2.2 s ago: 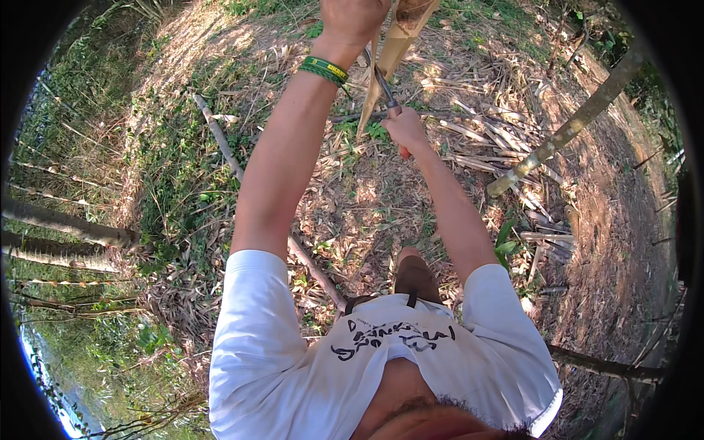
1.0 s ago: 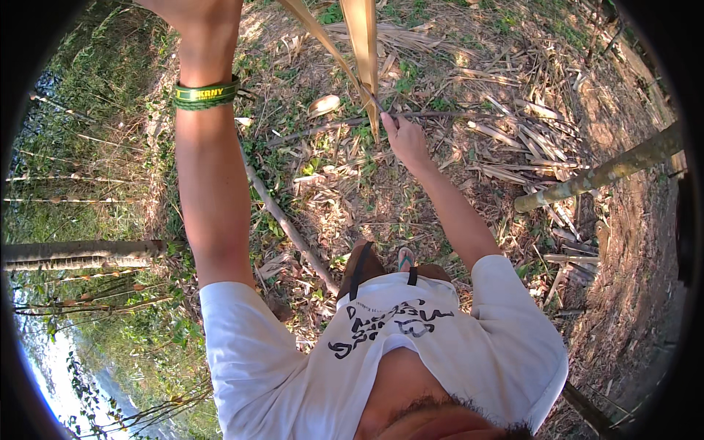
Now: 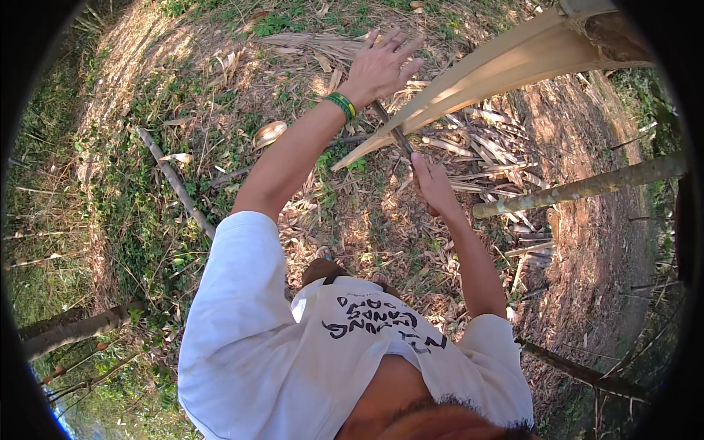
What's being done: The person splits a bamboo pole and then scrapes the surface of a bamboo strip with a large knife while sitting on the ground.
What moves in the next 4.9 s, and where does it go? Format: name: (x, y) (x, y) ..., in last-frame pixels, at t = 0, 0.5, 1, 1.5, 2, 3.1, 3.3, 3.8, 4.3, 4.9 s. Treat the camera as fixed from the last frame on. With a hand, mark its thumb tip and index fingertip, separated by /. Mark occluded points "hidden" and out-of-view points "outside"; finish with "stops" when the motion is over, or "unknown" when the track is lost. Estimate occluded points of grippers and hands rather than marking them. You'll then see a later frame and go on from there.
large knife with reddish handle: (398, 137) (397, 133) (405, 130) (380, 133) (360, 127) (356, 106) (341, 121) (336, 103) (323, 111) (335, 123)
long thin bamboo strip: (495, 53) (515, 35) (522, 57) (407, 27) (346, 24) (361, 12) (310, 3) (318, 10) (280, 20) (218, 39)
split bamboo pole piece: (517, 68) (518, 71) (526, 86) (444, 44) (403, 43) (389, 32) (354, 39) (341, 34) (313, 43) (355, 70)
left hand: (419, 64)/(420, 38) (419, 37)/(423, 20) (432, 74)/(444, 60) (390, 49)/(389, 37) (339, 60)/(337, 44) (370, 42)/(380, 30) (341, 41)/(351, 34) (331, 36)/(324, 35) (295, 38)/(292, 40) (259, 52)/(263, 52)
right hand: (415, 157)/(419, 185) (409, 143)/(413, 173) (415, 150)/(418, 178) (382, 129)/(385, 159) (366, 122)/(379, 155) (368, 120)/(380, 154) (351, 130)/(360, 164) (330, 133)/(347, 133) (328, 128)/(339, 141) (346, 138)/(354, 156)

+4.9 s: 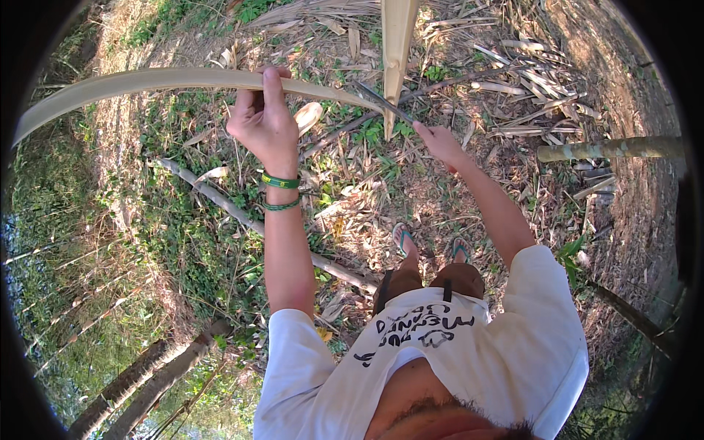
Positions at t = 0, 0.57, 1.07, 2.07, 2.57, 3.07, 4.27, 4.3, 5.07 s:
large knife with reddish handle: (394, 110) (395, 127) (384, 147) (393, 117) (394, 98) (398, 119) (380, 124) (380, 122) (421, 133)
long thin bamboo strip: (198, 77) (221, 114) (263, 115) (351, 95) (368, 93) (380, 118) (376, 116) (378, 117) (407, 140)
split bamboo pole piece: (397, 38) (387, 64) (254, 85) (311, 88) (374, 89) (374, 100) (365, 93) (365, 92) (410, 129)
left hand: (275, 69)/(281, 66) (247, 95)/(250, 88) (237, 99)/(234, 92) unknown
right hand: (414, 128)/(427, 145) (407, 133)/(420, 154) (392, 152)/(409, 169) (409, 119)/(429, 121) (413, 99)/(431, 107) (406, 128)/(408, 133) (384, 149)/(394, 152) (386, 148)/(395, 151) (439, 152)/(437, 141)

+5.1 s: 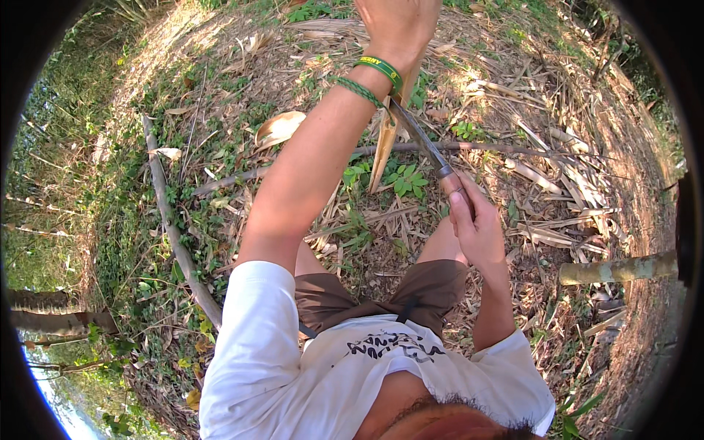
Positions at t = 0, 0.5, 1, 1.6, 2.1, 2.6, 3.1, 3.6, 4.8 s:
large knife with reddish handle: (427, 145) (410, 133) (400, 131) (394, 116) (399, 118) (395, 126) (392, 120) (396, 127) (398, 136)
long thin bamboo strip: (387, 121) (373, 117) (365, 120) (345, 130) (340, 146) (334, 169) (344, 157) (355, 169) (374, 50)
split bamboo pole piece: (405, 93) (385, 86) (373, 85) (353, 127) (346, 143) (341, 163) (351, 151) (362, 162) (397, 46)
left hand: outside outside outside outside outside outside outside outside (360, 42)/(350, 16)
right hand: (454, 195)/(453, 176) (437, 175)/(437, 163) (425, 166)/(425, 156) (423, 136)/(425, 138) (426, 140)/(425, 138) (434, 146)/(434, 139) (428, 144)/(428, 136) (425, 154)/(422, 149) (433, 149)/(457, 164)

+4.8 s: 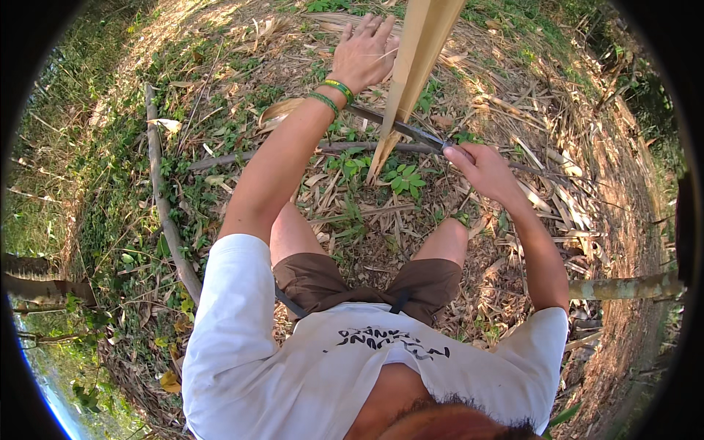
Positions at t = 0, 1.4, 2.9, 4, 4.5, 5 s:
large knife with reddish handle: (416, 133) (429, 127) (413, 138) (377, 156) (386, 188) (388, 160)
long thin bamboo strip: (407, 49) (427, 74) (400, 113) (374, 107) (383, 93) (336, 83)
split bamboo pole piece: (429, 49) (448, 75) (431, 68) (399, 80) (411, 99) (416, 113)
left hand: (393, 39)/(387, 13) (409, 66)/(409, 49) outside outside outside outside
right hand: (448, 150)/(466, 167) (456, 142)/(468, 163) (424, 184)/(438, 176) (379, 189)/(391, 188) (388, 205)/(395, 208) (399, 180)/(405, 184)

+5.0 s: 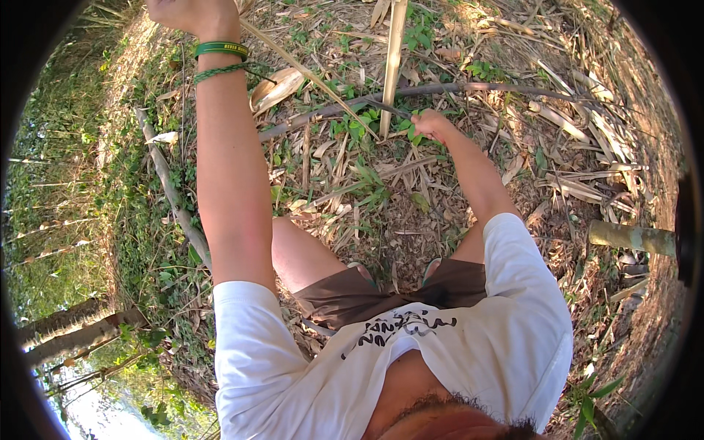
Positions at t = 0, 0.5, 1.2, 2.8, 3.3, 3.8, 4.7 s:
large knife with reddish handle: (396, 111) (402, 124) (361, 89) (645, 131) (388, 142) (188, 210) (228, 283)
long thin bamboo strip: (280, 53) (193, 87) (138, 155) (443, 10) (193, 189) (107, 380) (244, 409)
split bamboo pole piece: (394, 55) (438, 39) stops
left hand: outside (105, 82)/(125, 60) (53, 217)/(58, 186) outside unknown
right hand: (414, 131)/(422, 134) (410, 154)/(420, 163) (352, 130)/(357, 133) (619, 75)/(612, 74) unknown

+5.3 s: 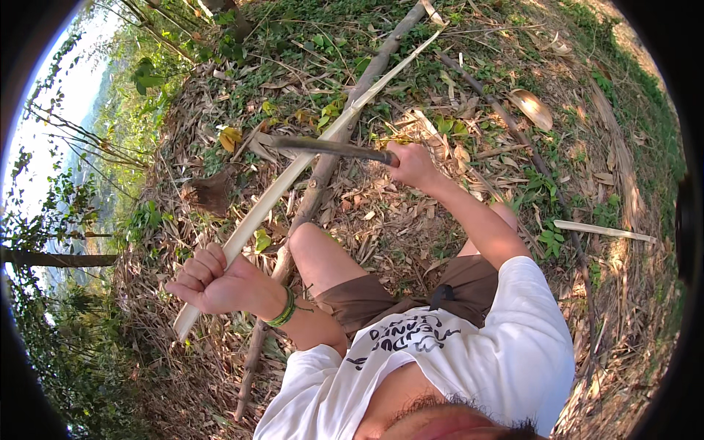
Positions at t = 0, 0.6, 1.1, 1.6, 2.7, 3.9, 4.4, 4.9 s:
large knife with reddish handle: (343, 150) (382, 122) (367, 104) (404, 77) (466, 145) (539, 130) (539, 132) (574, 191)
long thin bamboo strip: (299, 165) (290, 198) (297, 200) (282, 197) (285, 221) hidden hidden hidden
left hand: (162, 292)/(201, 292) (164, 352)/(193, 356) (160, 395)/(185, 400) (146, 391)/(165, 395) (282, 210)/(311, 210) unknown
right hand: (392, 158)/(396, 157) (410, 152)/(412, 150) (368, 136)/(374, 143) (364, 97)/(372, 97) (433, 163)/(440, 168) (543, 194)/(549, 211) (564, 213)/(566, 222) (578, 235)/(578, 240)

